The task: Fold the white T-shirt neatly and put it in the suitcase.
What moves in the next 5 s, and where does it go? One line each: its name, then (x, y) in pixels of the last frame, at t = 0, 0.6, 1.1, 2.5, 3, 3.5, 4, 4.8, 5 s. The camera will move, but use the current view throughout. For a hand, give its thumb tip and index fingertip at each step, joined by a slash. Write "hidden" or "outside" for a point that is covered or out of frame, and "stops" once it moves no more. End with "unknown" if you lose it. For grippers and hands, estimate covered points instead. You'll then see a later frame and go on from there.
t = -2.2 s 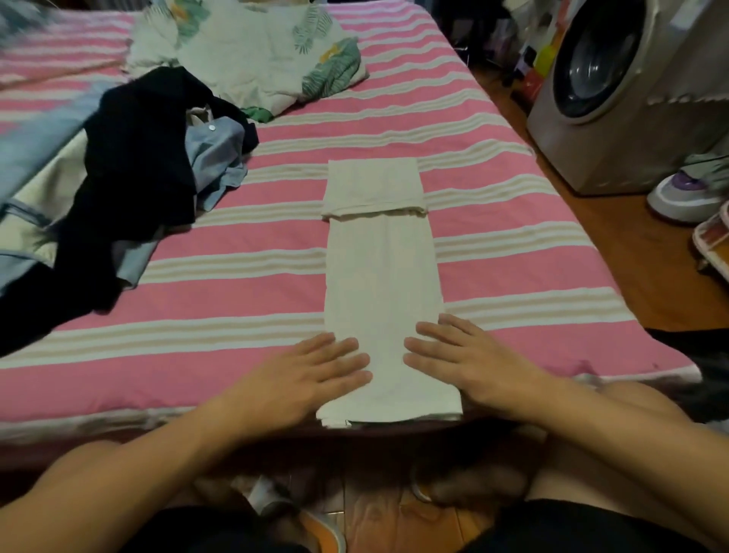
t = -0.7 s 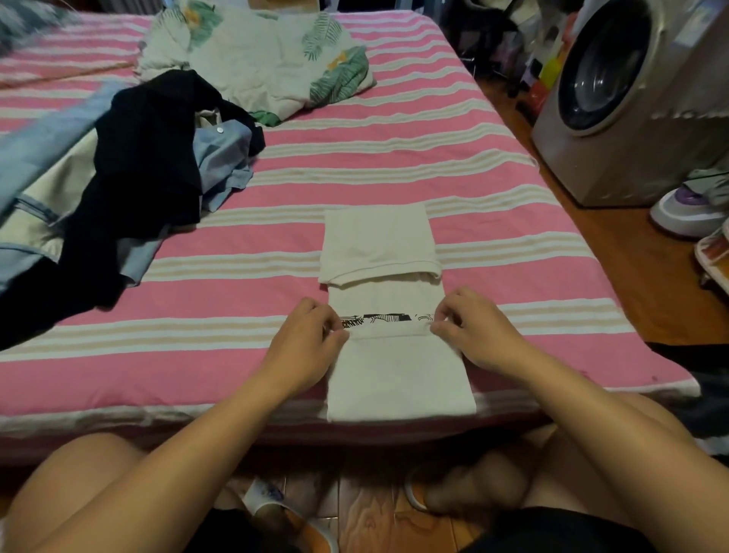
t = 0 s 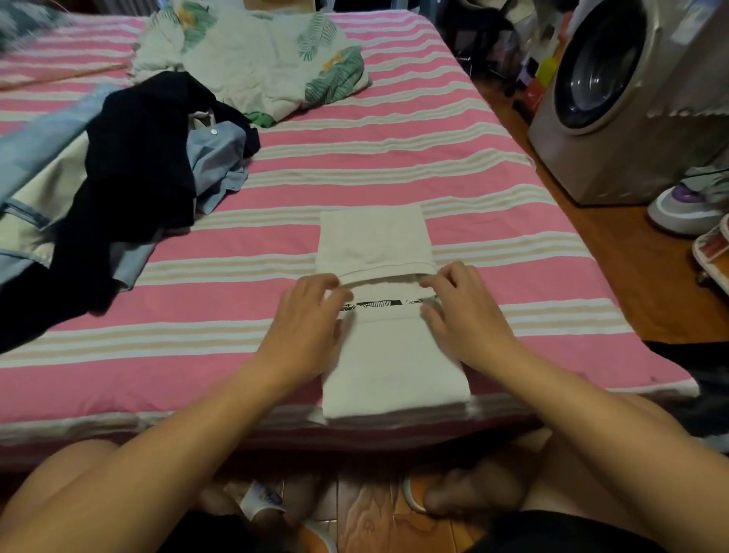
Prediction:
white T-shirt: (385, 310) (383, 295) (371, 251) (442, 290) (442, 290) hidden hidden hidden hidden
left hand: (343, 322)/(347, 296) (337, 341)/(356, 323) (327, 238)/(311, 210) (430, 283)/(407, 257) outside outside outside outside outside
right hand: (422, 306)/(424, 285) (437, 337)/(417, 316) (422, 230)/(429, 208) (638, 320)/(631, 297) outside outside outside outside outside

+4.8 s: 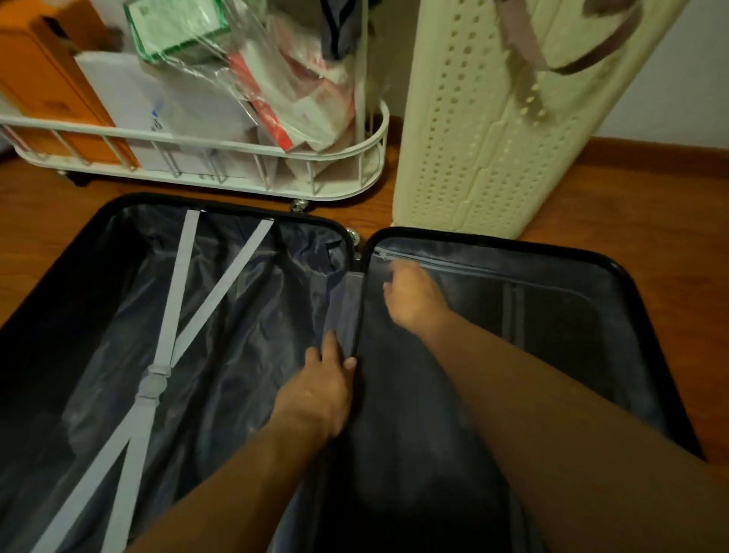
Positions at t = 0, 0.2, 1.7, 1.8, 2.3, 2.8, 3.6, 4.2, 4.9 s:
gray zippered suitcase divider flap: (490, 399) (486, 370) (451, 515) (436, 516) outside outside outside (191, 395) (191, 395)
gray suitcase strap with ring buckle: (128, 445) (128, 445) (128, 445) (128, 445) (128, 445) (128, 445) (128, 445) (40, 504) (52, 478)
gray suitcase strap with clip buckle: (199, 296) (199, 296) (199, 296) (199, 296) (199, 296) (199, 296) (199, 296) (174, 292) (215, 275)
left hand: (351, 354)/(328, 329) (353, 355)/(335, 336) outside outside outside outside outside (128, 393)/(136, 395) (109, 415)/(112, 416)
right hand: (388, 281)/(391, 270) (381, 264)/(394, 256) outside outside outside outside outside (152, 361)/(147, 374) (218, 315)/(233, 310)

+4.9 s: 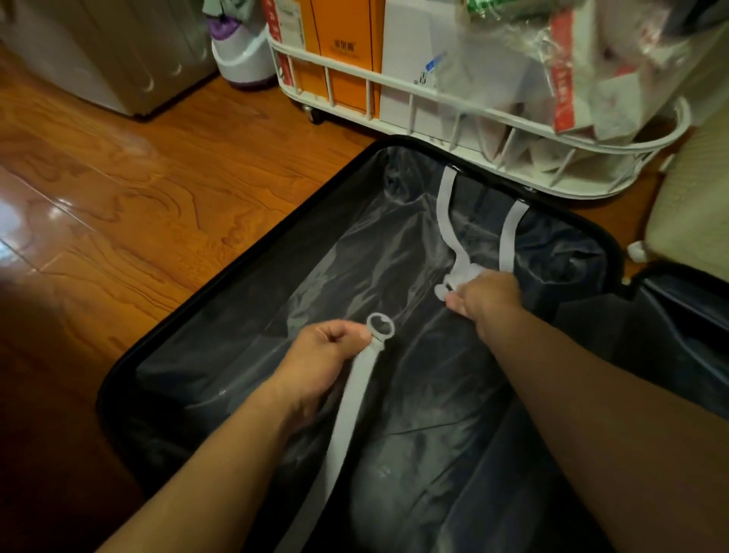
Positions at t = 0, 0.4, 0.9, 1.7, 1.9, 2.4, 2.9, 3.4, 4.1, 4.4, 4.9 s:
gray zippered suitcase divider flap: (661, 365) outside outside (469, 460) (514, 456) stops
gray suitcase strap with ring buckle: (355, 388) (273, 537) stops
gray suitcase strap with clip buckle: (473, 245) (477, 220) stops
left hand: (363, 343)/(370, 346) (570, 532)/(563, 492) outside outside/(274, 464) outside outside unknown
right hand: (452, 283)/(458, 283) outside outside outside outside outside unknown

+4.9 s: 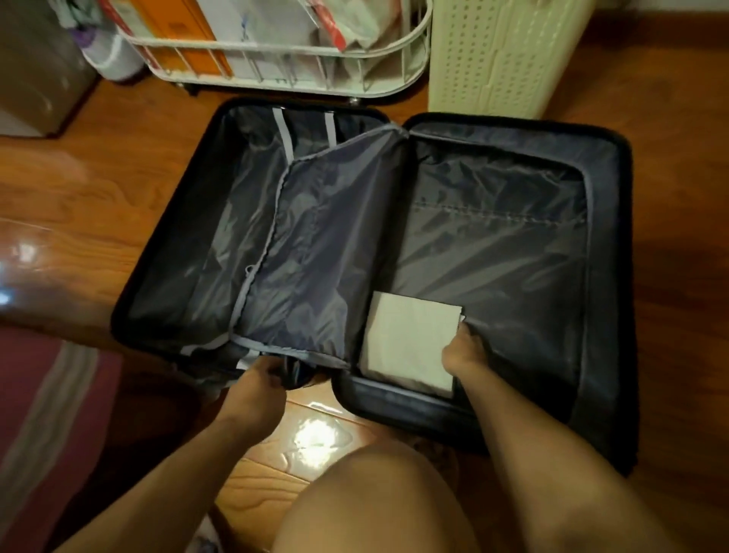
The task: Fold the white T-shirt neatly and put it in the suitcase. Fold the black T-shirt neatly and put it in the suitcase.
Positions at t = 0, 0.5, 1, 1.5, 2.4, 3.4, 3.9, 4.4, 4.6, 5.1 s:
left hand: (271, 389)/(281, 372) outside unknown
right hand: (451, 347)/(462, 324) (3, 233)/(20, 226) unknown

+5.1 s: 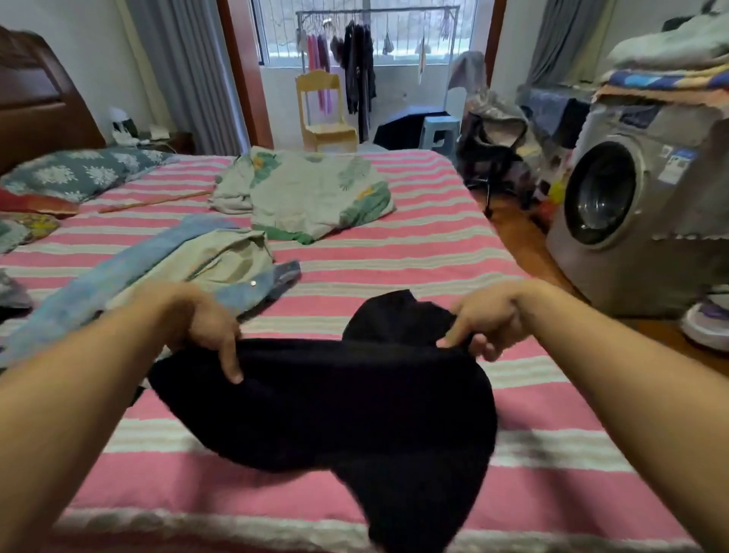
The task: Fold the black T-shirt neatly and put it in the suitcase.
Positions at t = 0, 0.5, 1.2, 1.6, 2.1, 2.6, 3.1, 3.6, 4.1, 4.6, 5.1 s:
black T-shirt: (364, 405) (339, 24) (379, 355) (377, 359) (381, 356) (382, 356) (389, 355) (378, 359) (374, 360) (379, 351) (392, 370)
left hand: (225, 390)/(231, 384) outside (274, 508)/(265, 500) (274, 485)/(277, 459) (264, 469)/(250, 455) (276, 460)/(257, 439) (224, 443)/(229, 404) (228, 488)/(223, 475) (190, 464)/(188, 466) (195, 464)/(212, 454) (227, 506)/(218, 500)
right hand: (447, 353)/(451, 346) outside (555, 482)/(542, 479) (525, 431)/(505, 416) (534, 425)/(525, 410) (558, 399)/(554, 397) (580, 367)/(567, 364) (536, 446)/(528, 424) (550, 433)/(544, 422) (586, 420)/(587, 399) (592, 431)/(587, 410)

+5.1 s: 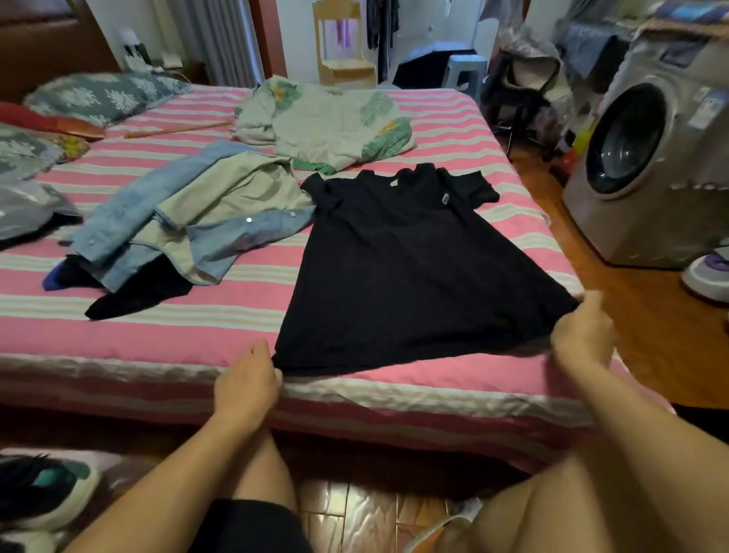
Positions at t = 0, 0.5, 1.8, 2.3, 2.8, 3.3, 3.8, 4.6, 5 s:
black T-shirt: (412, 271) (408, 272) (390, 262) (402, 260) (407, 70) (412, 97) (399, 268) (399, 270) (399, 278)
left hand: (273, 368)/(266, 363) (284, 362)/(277, 356) (207, 325)/(200, 320) (233, 309)/(248, 296) outside (203, 78)/(225, 62) (247, 335)/(252, 334) (239, 336)/(233, 347) (264, 372)/(270, 350)
right hand: (580, 324)/(578, 310) (551, 349)/(544, 317) (550, 320)/(553, 311) (575, 338)/(558, 313) outside (645, 88)/(646, 57) (554, 353)/(557, 346) (564, 341)/(568, 346) (522, 371)/(526, 350)

